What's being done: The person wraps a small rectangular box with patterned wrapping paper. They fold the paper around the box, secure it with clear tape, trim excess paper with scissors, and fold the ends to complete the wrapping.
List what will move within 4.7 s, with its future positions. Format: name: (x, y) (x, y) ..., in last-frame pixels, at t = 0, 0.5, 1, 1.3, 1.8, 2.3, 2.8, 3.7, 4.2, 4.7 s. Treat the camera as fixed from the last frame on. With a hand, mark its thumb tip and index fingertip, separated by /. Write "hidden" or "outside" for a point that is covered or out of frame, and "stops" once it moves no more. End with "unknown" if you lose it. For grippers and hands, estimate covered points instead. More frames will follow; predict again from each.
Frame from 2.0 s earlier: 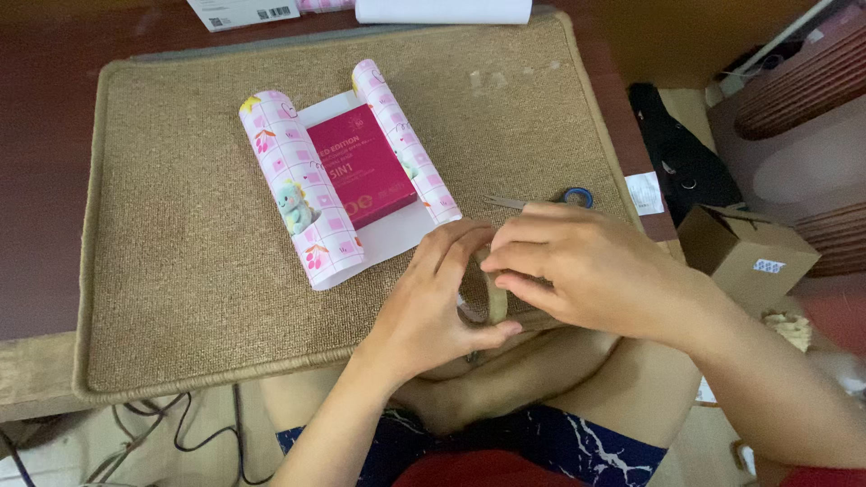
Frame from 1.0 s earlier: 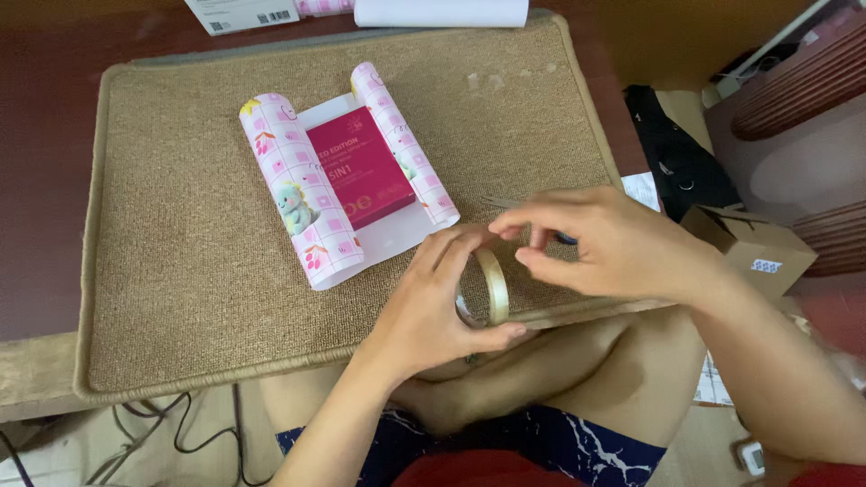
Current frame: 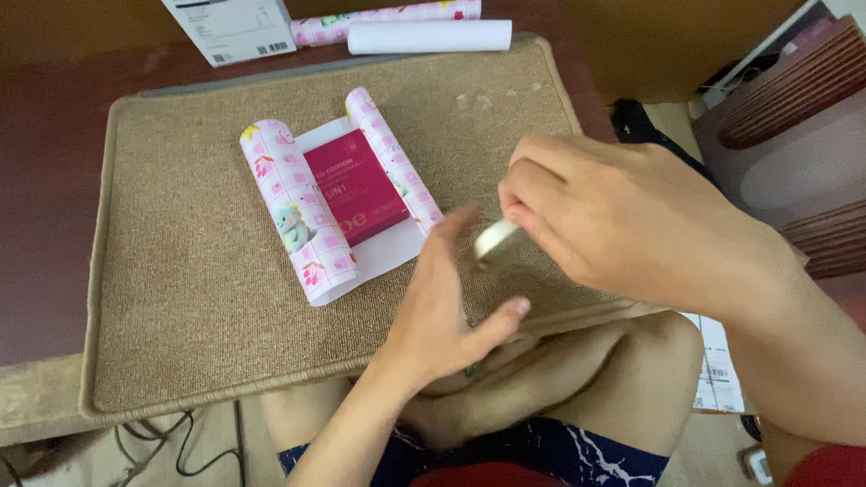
roll of clear tape: (498, 241) (495, 271) (484, 263) (492, 269) (477, 307) (485, 309) (471, 295) (487, 297) (498, 297) (509, 301)
blue-handled scissors: (536, 225) (536, 225) (536, 225) (536, 225) (536, 225) (536, 225) (554, 223) (552, 242) (560, 232) (565, 233)
left hand: (523, 300)/(462, 206) (465, 242)/(493, 207) (528, 288)/(497, 204) (526, 289)/(493, 226) (522, 277)/(488, 206) (526, 289)/(501, 213) (505, 280)/(476, 202) (519, 280)/(493, 201) (533, 291)/(506, 202) (550, 300)/(525, 213)
right hand: (518, 217)/(533, 205) (528, 219)/(532, 212) (529, 205)/(529, 193) (535, 197)/(531, 190) (517, 190)/(522, 186) (505, 180)/(486, 129) (572, 246)/(567, 217) (594, 254)/(562, 237) (567, 237)/(560, 229) (542, 211)/(535, 212)

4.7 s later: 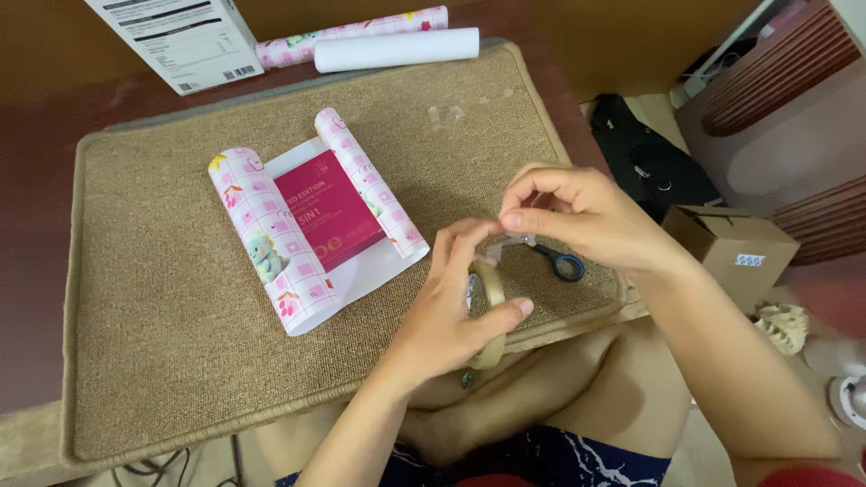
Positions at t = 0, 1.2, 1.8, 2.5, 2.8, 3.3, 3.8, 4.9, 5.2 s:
roll of clear tape: (484, 315) (463, 318) (524, 223) stops
left hand: (526, 311)/(497, 225) (491, 308)/(445, 231) (434, 283)/(392, 219) (308, 270)/(279, 224) (314, 268)/(288, 223) (326, 256)/(310, 210) (335, 256)/(337, 207) (324, 243)/(307, 195) (323, 242)/(289, 188)
right hand: (512, 222)/(507, 222) (465, 158)/(476, 104) (512, 287)/(508, 167) (352, 237)/(334, 215) (359, 241)/(339, 204) (356, 240)/(342, 208) (374, 213)/(364, 194) (378, 222)/(372, 202) (369, 221)/(363, 199)

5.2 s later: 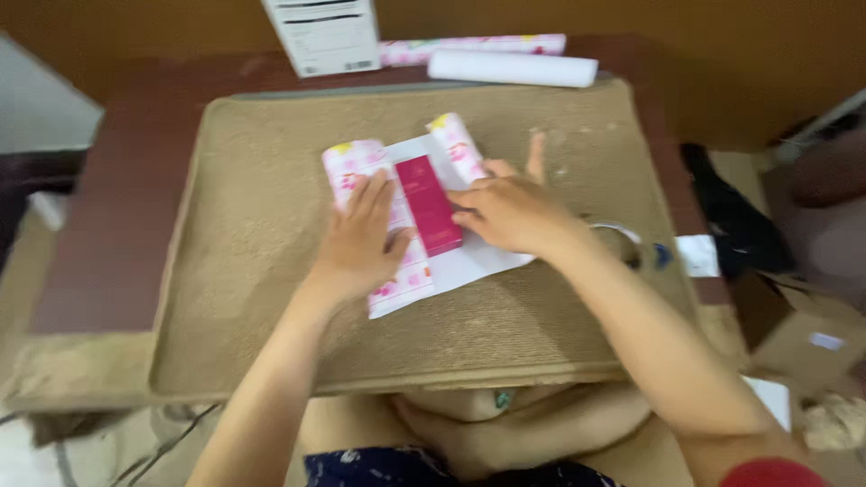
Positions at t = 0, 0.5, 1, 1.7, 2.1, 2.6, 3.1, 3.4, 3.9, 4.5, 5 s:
right hand: (453, 222)/(448, 200) (575, 159)/(574, 148) (580, 157)/(581, 156) (411, 202)/(421, 194) (414, 205)/(416, 199) (410, 199)/(413, 191) (411, 195)/(415, 187) (413, 198)/(417, 189) (409, 194)/(411, 165) (410, 193)/(406, 184) (412, 195)/(412, 192)

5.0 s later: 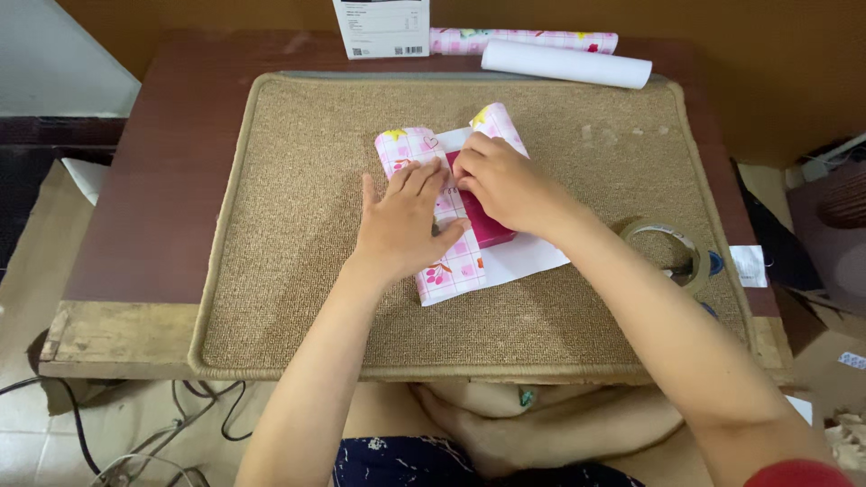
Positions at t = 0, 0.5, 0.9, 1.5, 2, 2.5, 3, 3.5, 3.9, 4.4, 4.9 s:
left hand: (462, 230)/(438, 168) (462, 229)/(440, 171) (464, 230)/(435, 161) (466, 229)/(434, 167) (464, 228)/(430, 167) (462, 230)/(430, 166) (463, 231)/(432, 168) (461, 224)/(440, 186) (462, 218)/(445, 183) (467, 228)/(477, 198) (451, 226)/(407, 162)
right hand: (463, 183)/(463, 180) (483, 194)/(489, 189) (458, 184)/(464, 187) (452, 188)/(477, 190) (445, 195)/(476, 199) (455, 188)/(491, 180) (453, 200)/(494, 163) (538, 203)/(547, 155) (525, 178)/(521, 165) (475, 172)/(480, 175) (451, 192)/(450, 194)

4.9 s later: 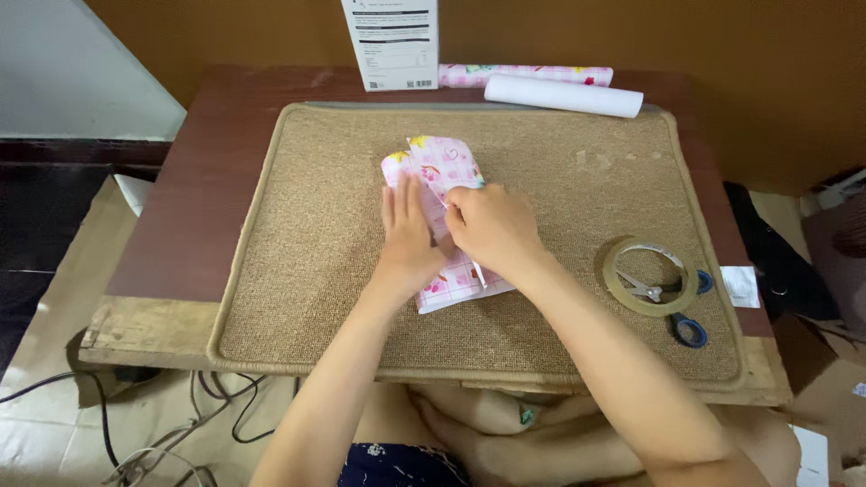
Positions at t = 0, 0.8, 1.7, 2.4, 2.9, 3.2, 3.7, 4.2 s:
roll of clear tape: (648, 275) (648, 275) (648, 275) (648, 275) (648, 275) (648, 275) (597, 238) (587, 226)
left hand: (452, 239)/(413, 179) (439, 228)/(422, 178) (428, 229)/(423, 204) (439, 236)/(425, 206) stops
right hand: (450, 207)/(450, 209) (454, 226)/(444, 184) (441, 248)/(430, 200) (595, 146)/(595, 139) (590, 149)/(593, 155) (631, 147)/(622, 159) (612, 213)/(623, 167) (547, 197)/(551, 156)

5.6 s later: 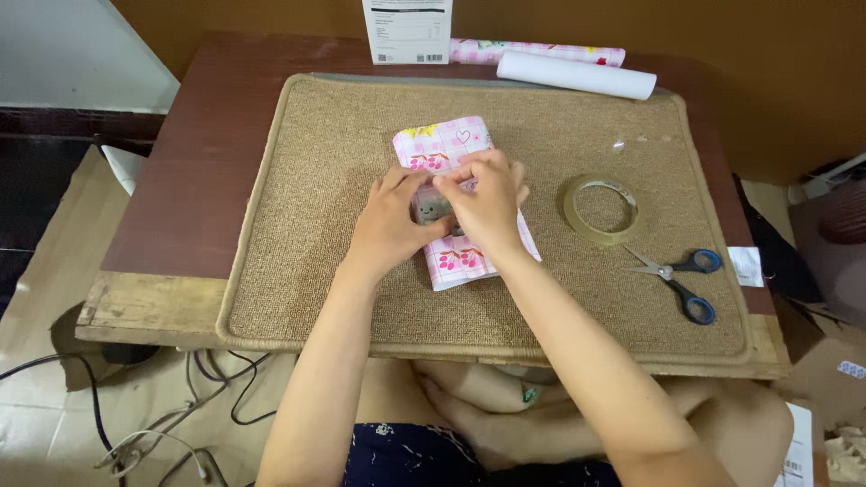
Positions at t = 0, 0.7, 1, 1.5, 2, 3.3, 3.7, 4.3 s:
pink patterned wrapping paper sheet: (460, 203) (460, 203) (460, 203) (462, 205) (463, 206) (479, 177) (440, 147) (538, 107)
left hand: (446, 229)/(428, 177) (442, 228)/(432, 181) (443, 228)/(432, 182) (444, 229)/(435, 182) (448, 224)/(417, 165) (452, 165)/(448, 157) (418, 154)/(414, 142) (459, 171)/(393, 82)
right hand: (437, 185)/(449, 190) (441, 190)/(453, 197) (446, 188)/(481, 164) (428, 200)/(480, 164) (488, 193)/(512, 161) (512, 163)/(499, 159) (542, 171)/(529, 138) (562, 157)/(579, 114)

